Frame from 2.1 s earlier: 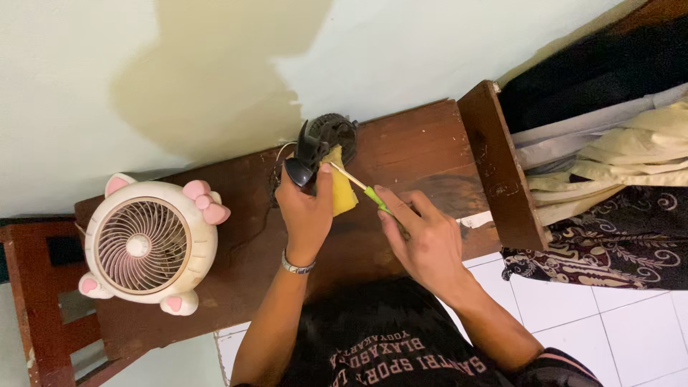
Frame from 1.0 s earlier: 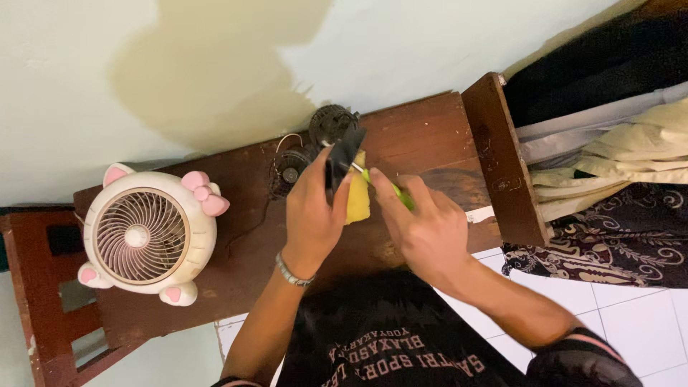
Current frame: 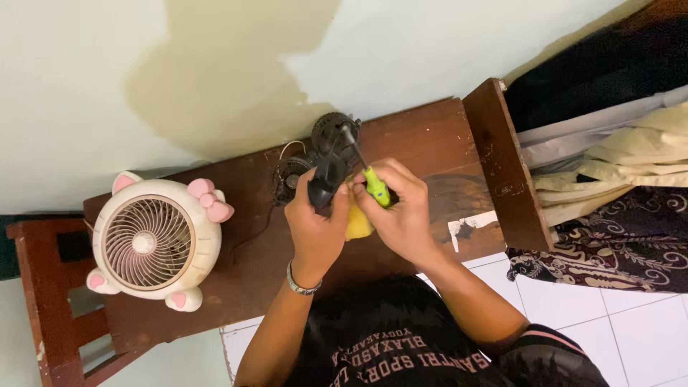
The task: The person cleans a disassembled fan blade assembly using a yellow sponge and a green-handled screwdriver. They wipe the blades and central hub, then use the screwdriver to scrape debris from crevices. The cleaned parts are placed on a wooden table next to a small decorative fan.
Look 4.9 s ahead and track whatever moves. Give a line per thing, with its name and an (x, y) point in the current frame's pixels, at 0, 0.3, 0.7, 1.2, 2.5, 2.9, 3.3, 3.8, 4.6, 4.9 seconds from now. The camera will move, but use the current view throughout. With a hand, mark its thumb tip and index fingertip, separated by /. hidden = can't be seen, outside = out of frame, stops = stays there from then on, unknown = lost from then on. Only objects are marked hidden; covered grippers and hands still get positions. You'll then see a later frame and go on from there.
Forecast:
black fan blade: (330, 175) (340, 180) (320, 173) (297, 170) (305, 172) (312, 172) (310, 165) (310, 174) (291, 173) (304, 181)
yellow sponge: (358, 215) (364, 218) (361, 212) (344, 198) (338, 206) (342, 200) (344, 185) (339, 210) (339, 203) (348, 213)
green-handled screwdriver: (371, 176) (383, 169) (376, 166) (371, 199) (373, 212) (368, 201) (362, 184) (358, 204) (379, 187) (372, 181)
left hand: (344, 187)/(331, 170) (352, 191)/(339, 172) (340, 179)/(329, 166) (316, 170)/(307, 150) (317, 179)/(306, 156) (321, 176)/(309, 159) (321, 173)/(307, 154) (319, 185)/(309, 170) (309, 184)/(304, 175) (321, 191)/(313, 169)
right hand: (358, 186)/(361, 179) (361, 188)/(370, 183) (357, 190)/(367, 169) (378, 212)/(370, 189) (366, 203)/(353, 222) (366, 203)/(361, 199) (365, 191)/(366, 174) (362, 206)/(353, 216) (365, 204)/(372, 204) (347, 206)/(353, 185)

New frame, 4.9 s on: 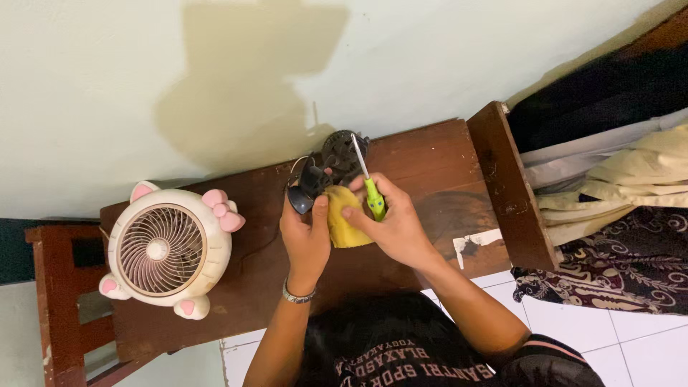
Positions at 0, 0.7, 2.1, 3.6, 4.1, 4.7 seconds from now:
black fan blade: (306, 186) (290, 191) (321, 182) (295, 185) (311, 185) (289, 191)
yellow sponge: (347, 217) (366, 217) (357, 219) (337, 192) (344, 197) (335, 193)
green-handled screwdriver: (371, 187) (399, 194) (398, 205) (370, 229) (366, 220) (365, 231)
left hand: (322, 196)/(315, 175) (302, 201)/(286, 170) (317, 197)/(304, 180) (314, 191)/(291, 179) (325, 193)/(304, 175) (308, 191)/(290, 184)
right hand: (346, 211)/(353, 190) (374, 210)/(378, 194) (373, 221)/(380, 208) (374, 234)/(366, 213) (368, 226)/(367, 210) (368, 239)/(367, 224)

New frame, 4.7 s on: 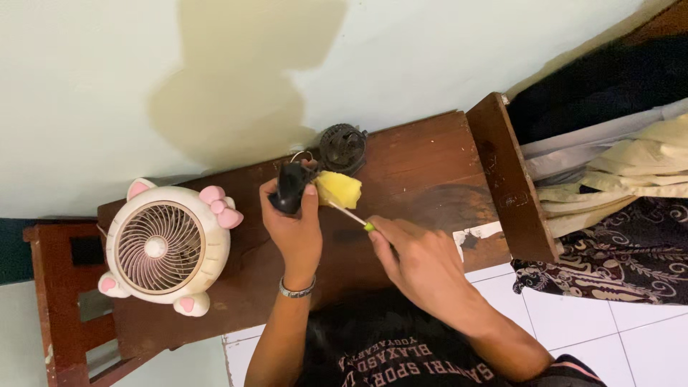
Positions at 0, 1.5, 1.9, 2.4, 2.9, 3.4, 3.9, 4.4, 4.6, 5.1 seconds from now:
black fan blade: (292, 187) (310, 180) (320, 181) (316, 181) (289, 185) (317, 188) (314, 187) (256, 183) (265, 183) (291, 182)
yellow sponge: (339, 189) (348, 180) (353, 183) (345, 186) (339, 192) (358, 201) (363, 204) (387, 192) (392, 193) (390, 201)
green-handled screwdriver: (370, 228) (360, 210) (353, 205) (347, 207) (392, 189) (373, 190) (376, 192) (407, 195) stops
left hand: (312, 187)/(293, 179) (320, 188)/(304, 165) (325, 192)/(311, 166) (314, 196)/(303, 172) (303, 190)/(288, 173) (327, 199)/(312, 177) (325, 196)/(310, 178) (274, 190)/(253, 168) (283, 190)/(263, 163) (298, 194)/(276, 161)
right hand: (373, 236)/(372, 221) (362, 218)/(363, 205) (354, 214)/(358, 202) (347, 212)/(357, 210) (371, 206)/(375, 187) (350, 215)/(357, 184) (351, 209)/(365, 201) (384, 201)/(393, 197) (394, 201)/(398, 191) (400, 212)/(396, 193)

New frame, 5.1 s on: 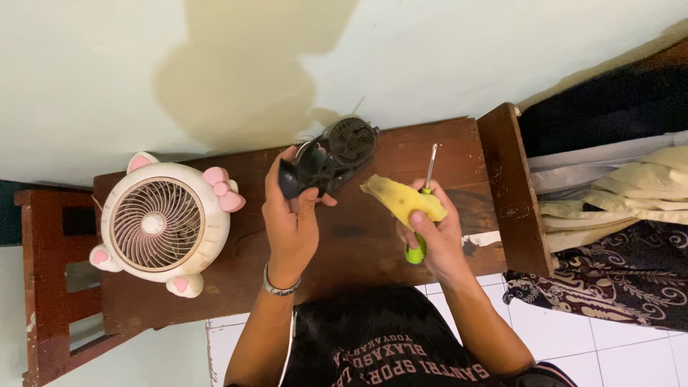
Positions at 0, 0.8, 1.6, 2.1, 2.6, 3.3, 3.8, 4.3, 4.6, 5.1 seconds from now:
black fan blade: (306, 172) (324, 176) (343, 175) (313, 173) (318, 176) (329, 172) (343, 172) (312, 173) (301, 176) (319, 176)
yellow sponge: (403, 200) (400, 201) (387, 197) (361, 188) (363, 185) (369, 181) (369, 183) (359, 182) (353, 182) (361, 180)
green-handled screwdriver: (424, 200) (414, 204) (404, 203) (417, 207) (373, 215) (372, 211) (366, 208) (370, 212) (369, 215) (362, 209)
left hand: (313, 185)/(292, 149) (339, 194)/(305, 151) (366, 210)/(338, 166) (331, 184)/(313, 156) (335, 183)/(316, 161) (336, 184)/(323, 159) (336, 188)/(327, 168) (322, 181)/(307, 164) (317, 182)/(298, 164) (328, 185)/(309, 166)
right hand: (414, 213)/(409, 193) (410, 212)/(407, 187) (384, 211)/(397, 190) (401, 219)/(405, 180) (371, 222)/(369, 208) (372, 218)/(371, 198) (363, 214)/(364, 205) (370, 219)/(370, 208) (369, 224)/(366, 207) (362, 216)/(365, 207)

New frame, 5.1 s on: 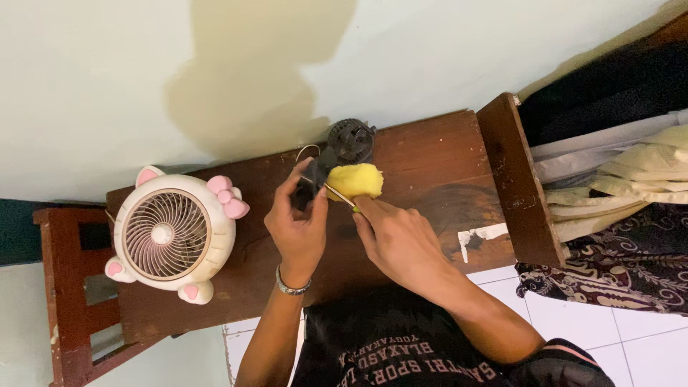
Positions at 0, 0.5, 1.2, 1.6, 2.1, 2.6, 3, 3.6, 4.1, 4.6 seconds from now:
black fan blade: (313, 180) (321, 181) (307, 181) (319, 181) (315, 184) (292, 178) (323, 183) (254, 180) (268, 183) (309, 182)
yellow sponge: (355, 181) (359, 180) (349, 179) (355, 179) (355, 187) (341, 196) (363, 202) (374, 205) (399, 197) (403, 204)
green-handled screwdriver: (357, 210) (355, 206) (356, 210) (351, 209) (354, 215) (397, 219) (384, 202) (401, 203) (425, 207) (433, 209)
left hand: (322, 188)/(302, 170) (327, 192)/(312, 175) (319, 191)/(298, 167) (326, 191)/(309, 174) (322, 194)/(308, 175) (304, 186)/(290, 171) (330, 195)/(318, 179) (274, 183)/(261, 176) (281, 194)/(271, 167) (319, 197)/(296, 165)
right hand: (357, 217)/(360, 208) (355, 213)/(359, 205) (357, 219)/(357, 206) (352, 216)/(356, 207) (354, 223)/(360, 215) (369, 220)/(378, 197) (348, 207)/(357, 192) (371, 212)/(377, 202) (398, 206)/(402, 187) (408, 214)/(411, 187)

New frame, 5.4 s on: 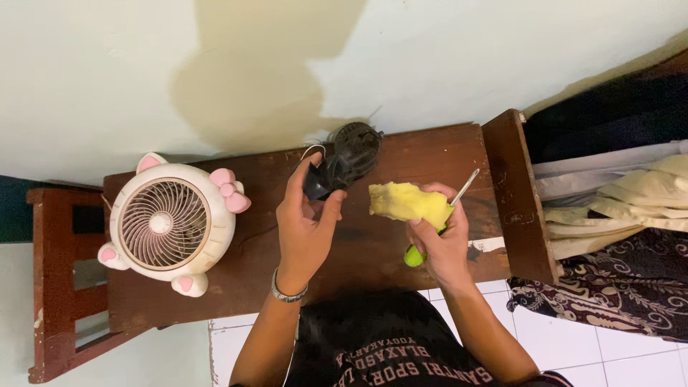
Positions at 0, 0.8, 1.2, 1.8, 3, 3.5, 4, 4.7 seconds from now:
black fan blade: (328, 174) (336, 177) (351, 184) (345, 194) (330, 189) (332, 188) (346, 188) (282, 171)
yellow sponge: (410, 203) (403, 208) (393, 208) (393, 209) (374, 186) (376, 192) (382, 186) (327, 165)
green-handled screwdriver: (442, 217) (431, 222) (417, 222) (417, 223) (380, 219) (377, 217) (368, 210) (382, 212)
left hand: (339, 192)/(316, 154) (340, 195)/(320, 168) (355, 204)/(338, 178) (364, 217)/(343, 191) (343, 197)/(318, 192) (343, 198)/(321, 178) (351, 204)/(335, 183) (296, 176)/(277, 166)
right hand: (413, 217)/(426, 192) (406, 221)/(416, 199) (396, 219)/(404, 200) (392, 219)/(403, 201) (376, 222)/(384, 214) (374, 224)/(380, 216) (365, 214)/(376, 213) (365, 213)/(377, 190)

